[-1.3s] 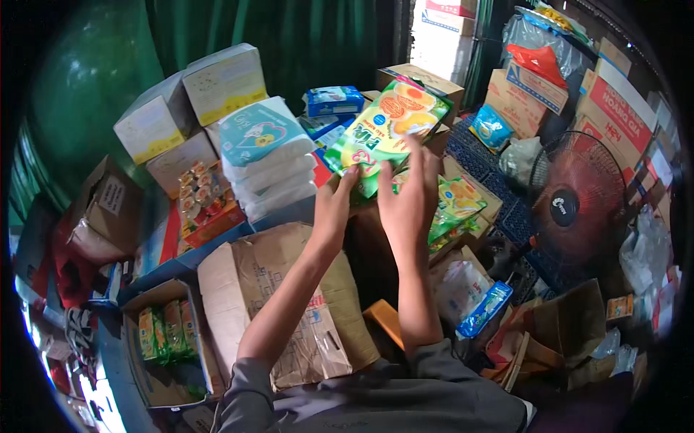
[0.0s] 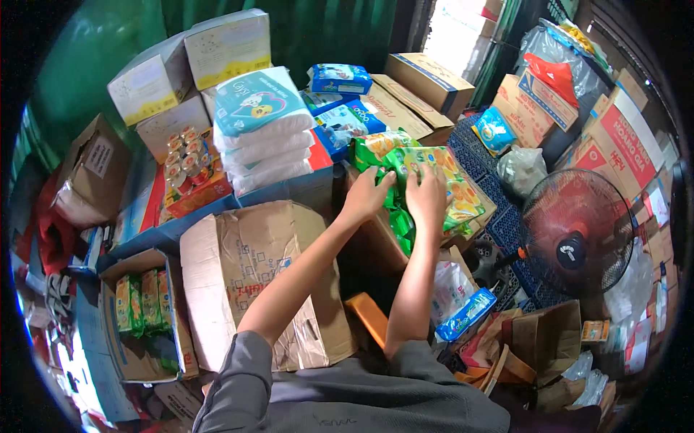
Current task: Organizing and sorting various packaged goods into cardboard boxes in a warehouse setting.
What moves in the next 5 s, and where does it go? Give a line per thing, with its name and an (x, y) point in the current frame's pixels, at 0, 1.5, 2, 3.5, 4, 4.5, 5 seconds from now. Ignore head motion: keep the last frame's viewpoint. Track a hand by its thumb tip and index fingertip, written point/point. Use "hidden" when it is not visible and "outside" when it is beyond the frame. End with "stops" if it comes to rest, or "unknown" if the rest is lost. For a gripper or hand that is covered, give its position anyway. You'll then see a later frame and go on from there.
green Pia cake pack: (127, 303) (127, 303) (128, 306) (260, 162) (390, 98) (394, 120) (400, 136)
left hand: (394, 176)/(377, 172) (127, 343)/(131, 336) (140, 343)/(147, 333) (225, 246)/(214, 217) (365, 129)/(333, 110) (380, 132)/(353, 125) (374, 140)/(352, 125)
right hand: (413, 173)/(425, 166) (146, 318)/(145, 305) (131, 313)/(142, 315) (241, 251)/(254, 236) (371, 155)/(384, 127) (375, 167)/(388, 152) (377, 171)/(389, 158)

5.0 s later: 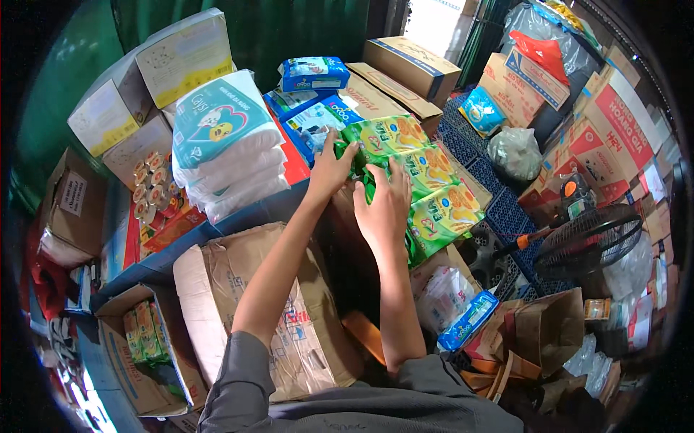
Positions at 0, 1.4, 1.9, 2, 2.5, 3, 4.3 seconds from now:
green Pia cake pack: (385, 136) (382, 139) (381, 141) (379, 141) (378, 130) (377, 133) (370, 122)
left hand: (356, 144)/(330, 127) (352, 166)/(340, 143) (344, 148)/(331, 137) (340, 130)/(337, 128) (344, 126)/(338, 135) (340, 125)/(336, 135) (338, 118)/(327, 123)
right hand: (363, 183)/(375, 166) (462, 195)/(483, 194) (463, 193)/(480, 191) (464, 192)/(479, 190) (466, 197)/(480, 193) (464, 194)/(472, 188) (462, 202)/(481, 192)

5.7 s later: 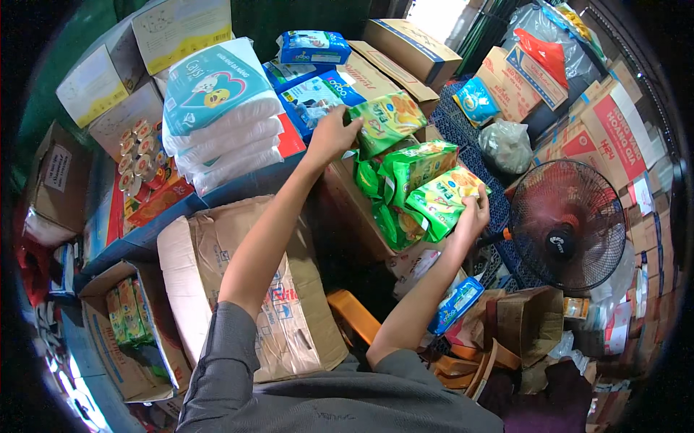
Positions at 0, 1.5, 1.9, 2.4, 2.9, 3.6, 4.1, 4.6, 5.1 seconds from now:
green Pia cake pack: (387, 120) (377, 108) (385, 112) (383, 107) (380, 107) (372, 109) stops
green Pia cake pack: (446, 198) (434, 184) (437, 188) (435, 185) stops
left hand: (363, 119)/(350, 112) (392, 120)/(380, 124) (367, 131)/(375, 114) (361, 146)/(374, 113) (369, 137)/(371, 110) (350, 206)/(359, 184) (127, 330)/(126, 320) (144, 344)/(152, 338) (145, 334)/(156, 327)
right hand: (466, 197)/(481, 183) (452, 185)/(464, 174) (462, 189)/(465, 183) (455, 188)/(470, 180) (451, 180)/(466, 176) (482, 192)/(481, 183) (185, 251)/(183, 248) (142, 315)/(142, 306) (146, 300)/(144, 290)

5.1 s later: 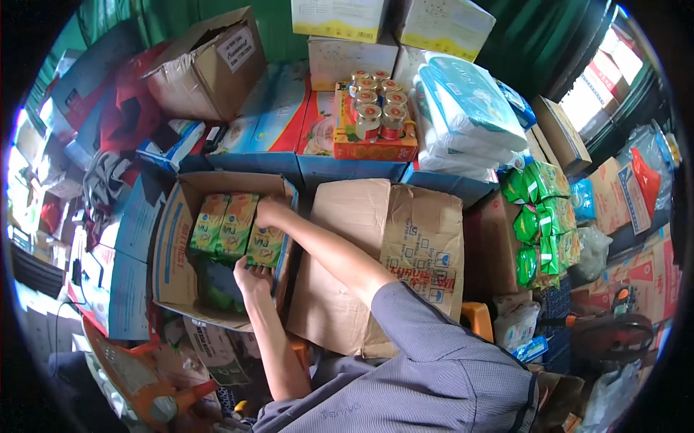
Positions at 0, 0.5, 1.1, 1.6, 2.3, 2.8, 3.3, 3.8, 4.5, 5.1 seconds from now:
green Pia cake pack: (266, 238) (250, 231) (321, 224) (558, 232) (578, 246) (574, 244) (575, 244) (576, 250) stops
left hand: (240, 255)/(252, 254) (239, 258)/(246, 254) (251, 243)/(269, 224) (496, 263)/(483, 226) (581, 265)/(581, 245) (578, 263)/(580, 250) (568, 253)/(573, 247) (464, 220)/(485, 211) (217, 268)/(216, 263) (229, 254)/(237, 249)
right hand: (264, 224)/(264, 214) (230, 221)/(229, 206) (380, 261)/(409, 217) (579, 262)/(593, 223) (589, 255)/(584, 260) (584, 257)/(583, 255) (587, 259)/(580, 256) (602, 276)/(603, 272) (386, 223)/(377, 219) (254, 233)/(251, 225)

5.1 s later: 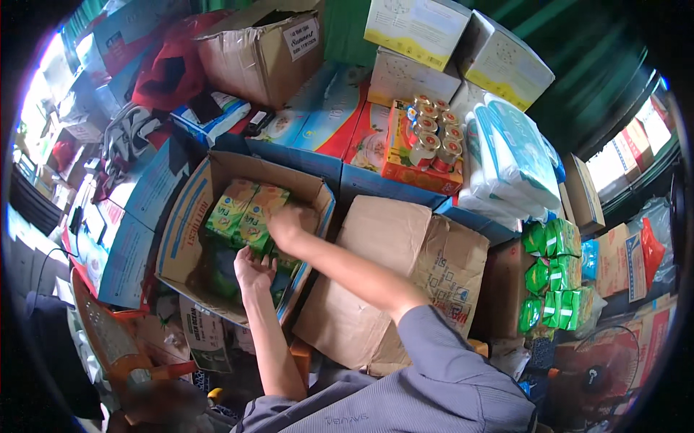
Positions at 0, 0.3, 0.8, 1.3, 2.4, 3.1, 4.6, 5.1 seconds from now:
green Pia cake pack: (261, 215) (263, 217) (267, 218) (255, 226) (341, 194) (568, 248) (576, 270) (576, 270)
left hand: (246, 244)/(254, 241) (254, 249)/(263, 249) (269, 253)/(260, 252) (268, 248)/(271, 247) (278, 233)/(301, 213) (530, 257)/(527, 248) (570, 252)/(565, 259) (468, 222)/(479, 219)
right hand: (276, 229)/(274, 220) (266, 218)/(273, 208) (285, 195)/(294, 192) (273, 203)/(281, 197) (387, 218)/(403, 197) (587, 276)/(610, 280) (579, 279)/(589, 275) (581, 271)/(583, 263)

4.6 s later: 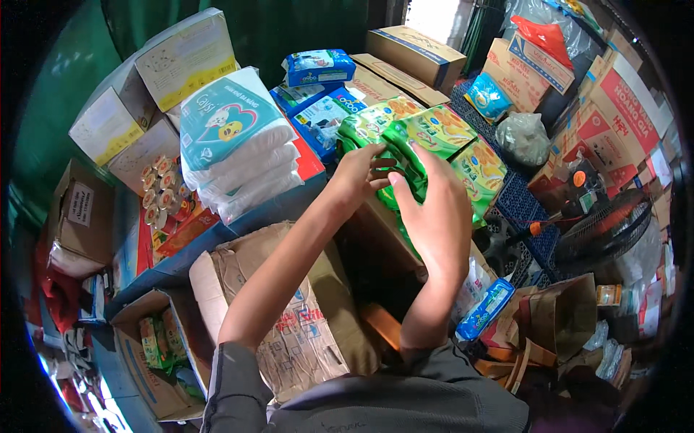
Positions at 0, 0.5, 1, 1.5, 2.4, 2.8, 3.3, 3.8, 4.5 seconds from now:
green Pia cake pack: (152, 342) (152, 342) (152, 342) (152, 342) (153, 342) (153, 342) (163, 344) (156, 331) (154, 266)
left hand: (380, 143)/(390, 152) (207, 254)/(216, 239) (181, 382)/(183, 386) (187, 384)/(182, 382) (183, 377)/(178, 372) (182, 371)/(177, 365) (185, 372)/(188, 366) (170, 354)/(183, 342) (177, 345)/(165, 318)
right hand: (398, 176)/(421, 150) (349, 187)/(346, 173) (216, 361)/(219, 355) (174, 378)/(169, 369) (161, 352)/(168, 355) (161, 352)/(165, 352) (165, 345)/(168, 346) (165, 343)/(167, 334) (192, 330)/(193, 323)

